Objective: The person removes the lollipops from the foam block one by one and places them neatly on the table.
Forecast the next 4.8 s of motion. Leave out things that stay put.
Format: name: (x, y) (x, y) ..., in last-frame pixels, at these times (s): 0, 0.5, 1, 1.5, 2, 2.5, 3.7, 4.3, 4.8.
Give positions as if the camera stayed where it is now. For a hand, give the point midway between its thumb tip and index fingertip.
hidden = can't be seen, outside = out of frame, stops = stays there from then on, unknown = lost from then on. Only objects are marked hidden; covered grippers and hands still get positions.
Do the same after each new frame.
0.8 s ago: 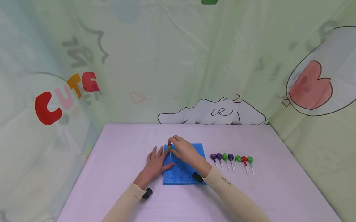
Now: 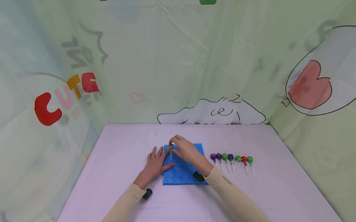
green lollipop: (171, 149) (172, 150) (174, 151) (180, 151) (185, 151) (192, 153) (208, 153) (219, 152) (226, 152)
right hand: (178, 147) (180, 149) (182, 150) (188, 151) (192, 151) (200, 152) (216, 152) (227, 151) (234, 151)

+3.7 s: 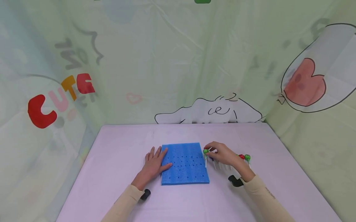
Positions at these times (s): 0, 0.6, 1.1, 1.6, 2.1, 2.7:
green lollipop: (206, 152) (216, 151) (224, 151) (232, 152) (242, 153) hidden
right hand: (213, 151) (224, 150) (232, 150) (240, 151) (249, 154) unknown

